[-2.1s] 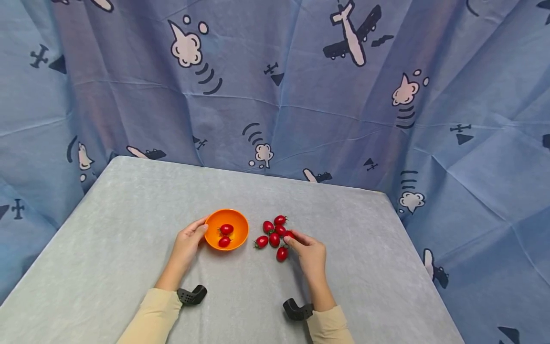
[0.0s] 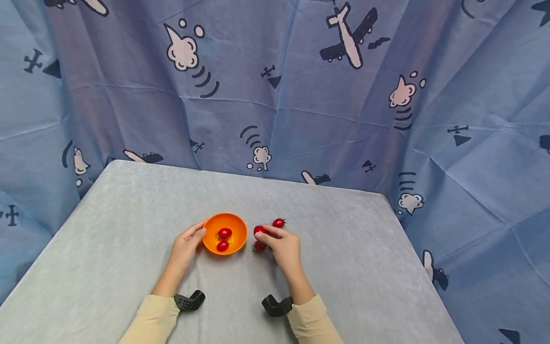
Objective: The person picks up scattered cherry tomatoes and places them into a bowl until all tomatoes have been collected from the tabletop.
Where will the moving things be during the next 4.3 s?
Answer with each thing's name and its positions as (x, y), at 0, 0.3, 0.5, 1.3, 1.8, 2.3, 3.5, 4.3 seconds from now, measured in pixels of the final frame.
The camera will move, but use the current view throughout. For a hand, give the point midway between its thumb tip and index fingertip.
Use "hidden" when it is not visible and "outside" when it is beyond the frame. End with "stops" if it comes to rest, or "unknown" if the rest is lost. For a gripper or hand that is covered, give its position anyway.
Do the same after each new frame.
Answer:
red cherry tomato: (260, 231) (249, 228) (242, 226) (226, 225) (221, 228) (217, 232) (217, 238) (217, 239)
right hand: (267, 229) (257, 225) (250, 222) (234, 221) (228, 227) (224, 230) (224, 234) (280, 238)

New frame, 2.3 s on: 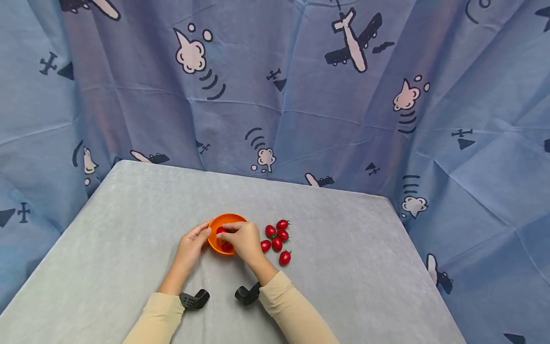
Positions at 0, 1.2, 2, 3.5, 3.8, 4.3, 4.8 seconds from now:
right hand: (229, 230) (229, 235) (284, 239) (297, 251) stops

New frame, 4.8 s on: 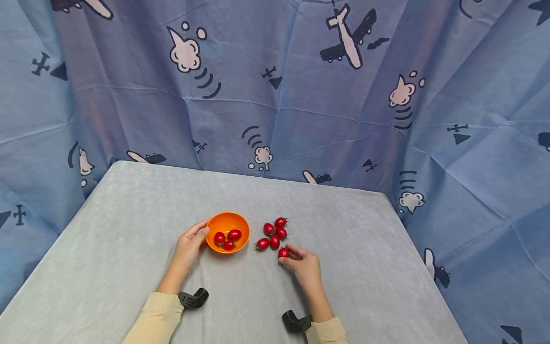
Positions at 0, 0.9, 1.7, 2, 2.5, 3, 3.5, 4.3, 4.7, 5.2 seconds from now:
red cherry tomato: (284, 253) (289, 252) (284, 251) (279, 251) (273, 248) (267, 247) (264, 245) (257, 241) (251, 239) (246, 235)
right hand: (292, 251) (296, 250) (293, 248) (288, 248) (281, 246) (276, 244) (272, 242) (265, 238) (260, 236) (255, 232)

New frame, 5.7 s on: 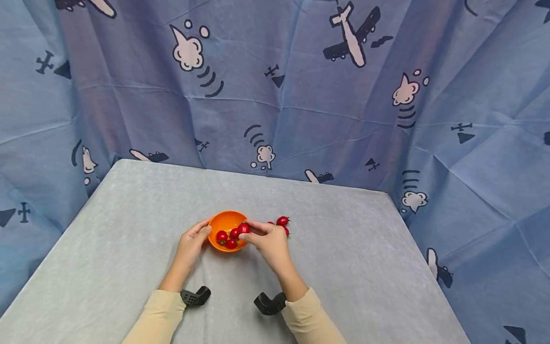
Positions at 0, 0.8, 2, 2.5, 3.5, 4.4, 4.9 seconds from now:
red cherry tomato: (244, 229) (238, 222) (231, 219) (229, 221) (224, 222) stops
right hand: (251, 227) (247, 220) (239, 216) (237, 219) (232, 221) stops

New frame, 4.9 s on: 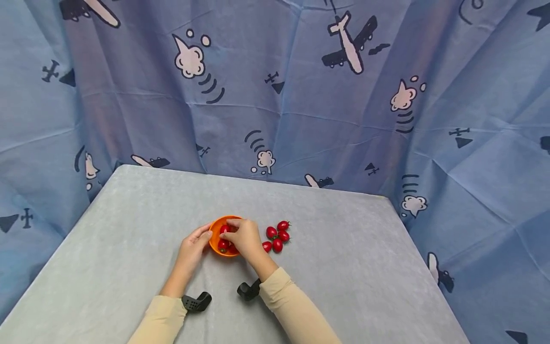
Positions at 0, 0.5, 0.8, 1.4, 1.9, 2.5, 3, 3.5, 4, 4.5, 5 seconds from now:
right hand: (232, 228) (236, 224) (242, 224) (284, 220) (296, 226) (298, 227) (297, 228) (295, 230) (292, 232) (293, 231) (288, 225)

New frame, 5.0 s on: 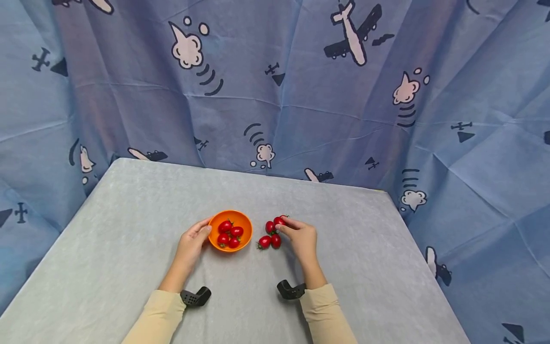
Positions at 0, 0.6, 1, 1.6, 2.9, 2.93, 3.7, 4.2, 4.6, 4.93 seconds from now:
red cherry tomato: (278, 223) (266, 218) (261, 217) (249, 218) (221, 227) (221, 227) (219, 231) stops
right hand: (288, 220) (277, 216) (270, 216) (259, 216) (231, 225) (231, 225) (228, 229) (228, 231) (230, 232) (249, 227)

